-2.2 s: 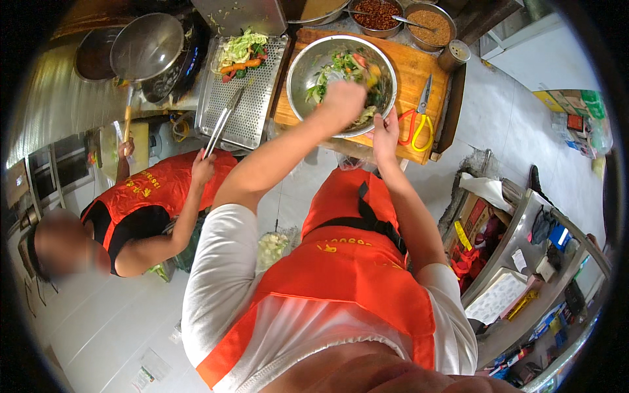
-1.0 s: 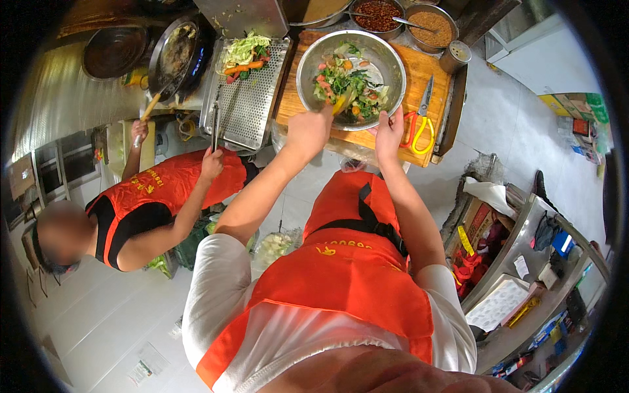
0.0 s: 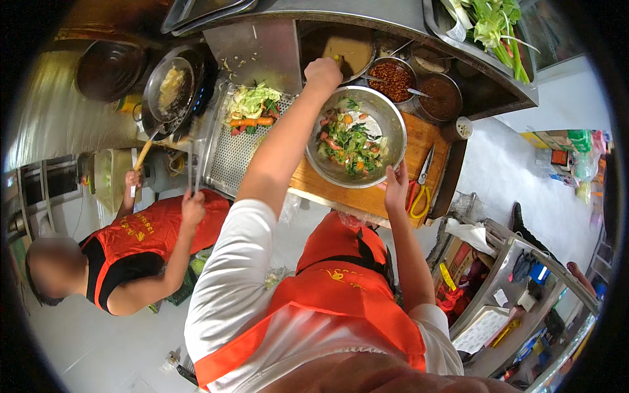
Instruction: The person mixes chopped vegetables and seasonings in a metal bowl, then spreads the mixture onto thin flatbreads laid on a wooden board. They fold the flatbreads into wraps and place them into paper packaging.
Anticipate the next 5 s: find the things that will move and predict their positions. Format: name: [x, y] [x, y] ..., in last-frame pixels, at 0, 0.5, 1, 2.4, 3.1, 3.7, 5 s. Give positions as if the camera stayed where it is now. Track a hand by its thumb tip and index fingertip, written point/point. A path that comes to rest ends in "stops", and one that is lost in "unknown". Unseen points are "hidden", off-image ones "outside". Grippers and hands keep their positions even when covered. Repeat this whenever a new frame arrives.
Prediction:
metal mixing bowl: [356, 137] [355, 135] [357, 144] [356, 153] [351, 157] [407, 69] [404, 65]
yellow-handled brush: [338, 62] [334, 108] [332, 136] [360, 144] [340, 152] [381, 54] hidden
chopped vegetable mixture: [352, 140] [355, 143] [351, 143] [374, 158] [360, 162] [408, 74] [405, 71]
left hand: [336, 72]/[327, 74] [328, 125]/[326, 115] [329, 155]/[327, 153] [356, 159]/[355, 152] [331, 170]/[331, 163] [288, 167]/[288, 157] [402, 192]/[406, 171]
right hand: [389, 166]/[397, 154] [387, 165]/[393, 152] [384, 173]/[391, 159] [385, 183]/[394, 167] [375, 187]/[375, 175] [433, 97]/[425, 95] [425, 211]/[432, 205]

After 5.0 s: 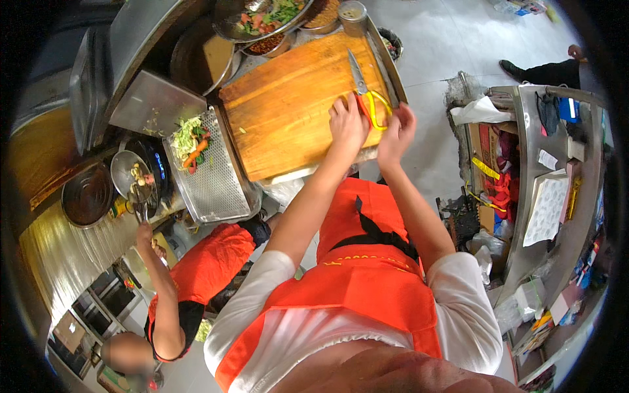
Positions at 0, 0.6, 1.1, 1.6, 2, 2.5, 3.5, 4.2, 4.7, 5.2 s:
red and yellow scissors: [368, 96] [373, 80] [377, 66] stops
clear plastic sheet: hidden [369, 152] [369, 152] [333, 166] [365, 157] [362, 156] [365, 155] [372, 155] [377, 150] [352, 152]
thin flatbread: hidden hidden hidden hidden hidden hidden hidden hidden [316, 170] [294, 125]
left hand: [361, 114]/[349, 92] [377, 64]/[357, 51] [351, 168]/[348, 158] [304, 147]/[299, 137] [332, 149]/[328, 138] [346, 149]/[342, 138] [343, 136]/[341, 124] [344, 152]/[341, 149] [303, 172]/[306, 164] [282, 137]/[277, 125]
right hand: [394, 116]/[398, 106] [429, 189]/[430, 185] [381, 177]/[381, 170] [352, 149]/[351, 139] [401, 148]/[399, 145] [380, 153]/[374, 138] [387, 131]/[391, 126] [389, 139]/[394, 134] [368, 155]/[367, 147] [348, 131]/[349, 114]

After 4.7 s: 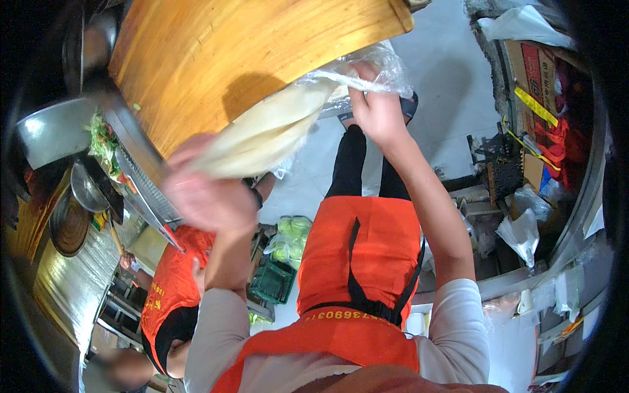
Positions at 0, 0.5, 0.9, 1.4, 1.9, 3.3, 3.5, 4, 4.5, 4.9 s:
clear plastic sheet: [369, 74] [334, 84] [357, 78] [355, 87] [341, 84] hidden hidden hidden hidden hidden
thin flatbread: [260, 133] [198, 72] [195, 80] [195, 80] [195, 80] [195, 80] hidden hidden hidden hidden
thin flatbread: hidden hidden hidden [314, 91] [113, 163] [197, 66] [197, 66] hidden hidden hidden
layered thin flatbreads: hidden hidden hidden hidden hidden [332, 108] [303, 94] [200, 58] [162, 82] [26, 163]
left hand: [178, 179]/[192, 150] [107, 135]/[99, 116] [324, 53]/[324, 38] [299, 112]/[298, 108] [21, 224]/[19, 195] [319, 85]/[316, 68] [315, 89]/[311, 75] [264, 127]/[265, 111] [98, 54]/[94, 58] unknown
right hand: [355, 85]/[350, 71] [321, 52]/[316, 27] [347, 24]/[340, 7] [351, 52]/[341, 40] [414, 81]/[425, 60] [356, 82]/[344, 68] [345, 93]/[337, 79] [348, 90]/[339, 83] [135, 38]/[108, 23] unknown

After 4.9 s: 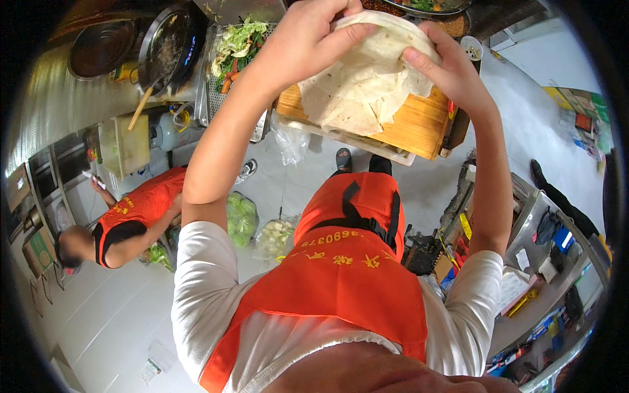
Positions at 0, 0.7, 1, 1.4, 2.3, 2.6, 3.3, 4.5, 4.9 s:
metal mixing bowl: [428, 4] [428, 4] [428, 4] [428, 4] [428, 4] [428, 4] [428, 4] outside [361, 35]
yellow-handled brush: hidden hidden hidden hidden hidden hidden hidden [352, 2] [371, 21]
layered thin flatbreads: [366, 69] [342, 111] [353, 101] [356, 101] [360, 56] [368, 81] [378, 80] [374, 94] [374, 94]
chopped vegetable mixture: hidden hidden hidden hidden hidden outside outside [402, 7] [385, 44]
left hand: [366, 30]/[350, 22] [308, 93]/[305, 94] [319, 106]/[328, 98] [325, 98]/[331, 90] [289, 21]/[298, 10] [314, 108]/[329, 103] [345, 89]/[338, 70] [334, 7]/outside [364, 33]/[359, 32]
right hand: [406, 52]/[404, 40] [387, 122]/[388, 118] [381, 123]/[374, 112] [392, 113]/[383, 97] [446, 42]/outside [398, 133]/[388, 118] [390, 119]/[392, 100] [416, 42]/[415, 35] [385, 85]/[388, 77]

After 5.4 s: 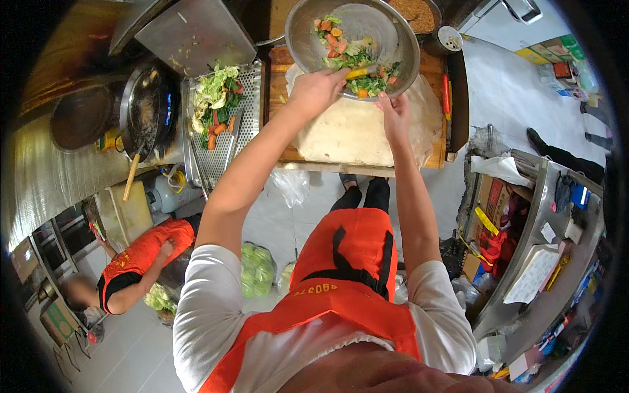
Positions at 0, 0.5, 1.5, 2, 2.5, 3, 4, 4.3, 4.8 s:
metal mixing bowl: [353, 46] [351, 50] [351, 48] [349, 47] [348, 48] [347, 49] [346, 45] [340, 36] [335, 35]
yellow-handled brush: [358, 74] [359, 80] [347, 81] [367, 64] [317, 72] [341, 84] [340, 62] [330, 59] [358, 73]
chopped vegetable mixture: [354, 64] [355, 72] [355, 81] [360, 95] [351, 92] [357, 98] [352, 97] stops
left hand: [344, 82]/[348, 70] [342, 91]/[347, 78] [335, 91]/[337, 79] [353, 77]/[358, 64] [307, 89]/[309, 74] [328, 89]/[331, 78] [322, 68]/[329, 61] [312, 71]/[317, 65] [340, 87]/[346, 75]
right hand: [381, 92]/[383, 85] [383, 95]/[381, 88] [386, 87]/[386, 79] [384, 88]/[383, 79] [383, 89]/[382, 84] [382, 90]/[382, 84] [381, 89]/[381, 83] [383, 75]/[380, 76] [384, 72]/[383, 67]

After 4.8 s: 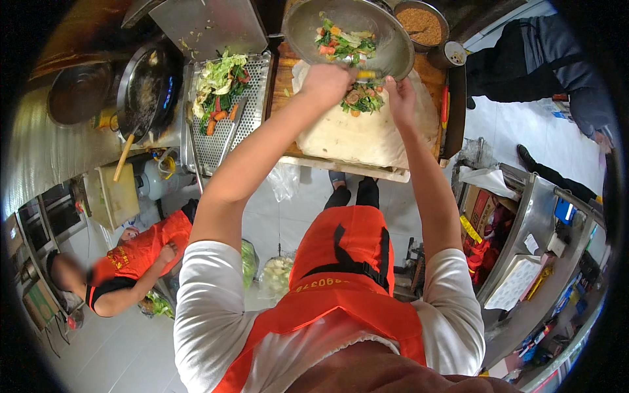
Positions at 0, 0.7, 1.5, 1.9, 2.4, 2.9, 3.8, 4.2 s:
metal mixing bowl: [349, 36] [384, 21] outside outside outside outside hidden hidden
yellow-handled brush: [366, 75] [319, 77] [295, 14] [304, 17] [325, 70] [338, 31] hidden hidden
left hand: [346, 86]/[353, 75] [311, 86]/[312, 81] [287, 28]/[284, 25] [297, 29]/[295, 23] [316, 74]/[319, 70] [316, 37]/[319, 35] [337, 156]/[336, 160] [336, 164]/[335, 168]
right hand: [389, 78]/[388, 72] [427, 56]/[424, 55] [416, 21]/[400, 23] [433, 49]/[428, 49] [415, 172]/[418, 169] [378, 158]/[377, 158] [386, 160]/[390, 165] [387, 164]/[389, 168]

